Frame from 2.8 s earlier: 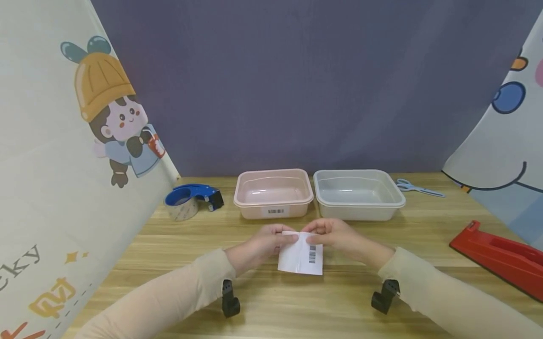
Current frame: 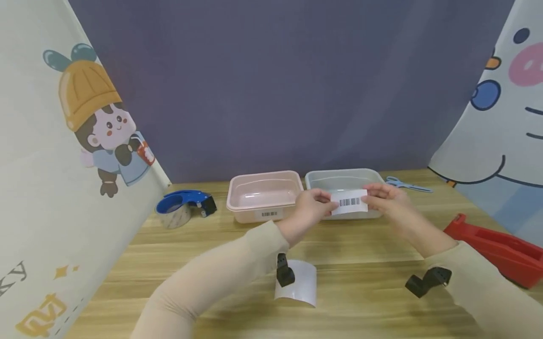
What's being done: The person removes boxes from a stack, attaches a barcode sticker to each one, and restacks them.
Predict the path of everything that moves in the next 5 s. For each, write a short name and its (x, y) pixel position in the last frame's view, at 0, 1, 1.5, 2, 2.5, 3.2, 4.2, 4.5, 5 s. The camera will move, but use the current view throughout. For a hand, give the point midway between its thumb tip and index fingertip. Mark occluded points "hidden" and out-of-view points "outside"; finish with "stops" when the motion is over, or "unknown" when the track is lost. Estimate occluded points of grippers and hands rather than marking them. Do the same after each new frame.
white barcode sticker: (350, 202) (360, 215) (356, 217) (354, 214) (354, 214) (351, 211) stops
left hand: (339, 204) (352, 215) (348, 217) (345, 213) (344, 212) (344, 212) (353, 213) (350, 214) (345, 220)
right hand: (366, 194) (369, 218) (368, 217) (367, 213) (365, 213) (362, 210) (363, 208) (363, 209) (364, 215)

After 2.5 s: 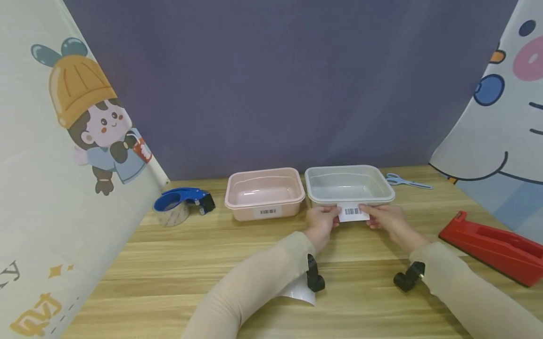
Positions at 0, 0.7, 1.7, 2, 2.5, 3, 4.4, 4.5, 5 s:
left hand: (344, 210) (344, 210) (353, 211) (350, 212) (345, 218) (344, 218) (325, 200) stops
right hand: (365, 211) (362, 208) (363, 206) (363, 207) (364, 212) (367, 214) (343, 204) (342, 205) (339, 210)

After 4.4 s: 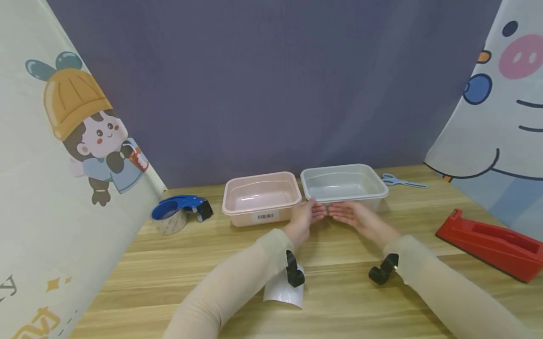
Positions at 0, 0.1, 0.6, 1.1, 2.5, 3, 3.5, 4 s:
left hand: (322, 202) (322, 202) (323, 203) (324, 203) (324, 207) (326, 212) (302, 199) (270, 191)
right hand: (340, 206) (339, 206) (336, 212) (340, 206) (374, 221) (375, 216) (378, 193) (387, 176)

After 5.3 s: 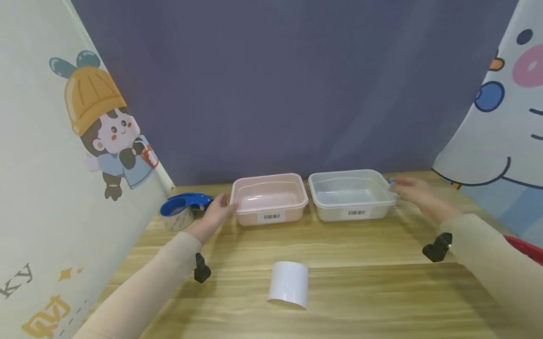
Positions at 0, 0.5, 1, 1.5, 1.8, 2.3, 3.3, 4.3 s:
white barcode sticker: (356, 213) (356, 213) (356, 213) (353, 214) (352, 203) (338, 191) (284, 189) (270, 205)
white plastic box: (352, 195) (352, 195) (352, 197) (351, 196) (350, 186) (338, 175) (282, 174) (269, 187)
right hand: (399, 182) (397, 194) (394, 201) (393, 200) (394, 191) (382, 176) (323, 173) (307, 189)

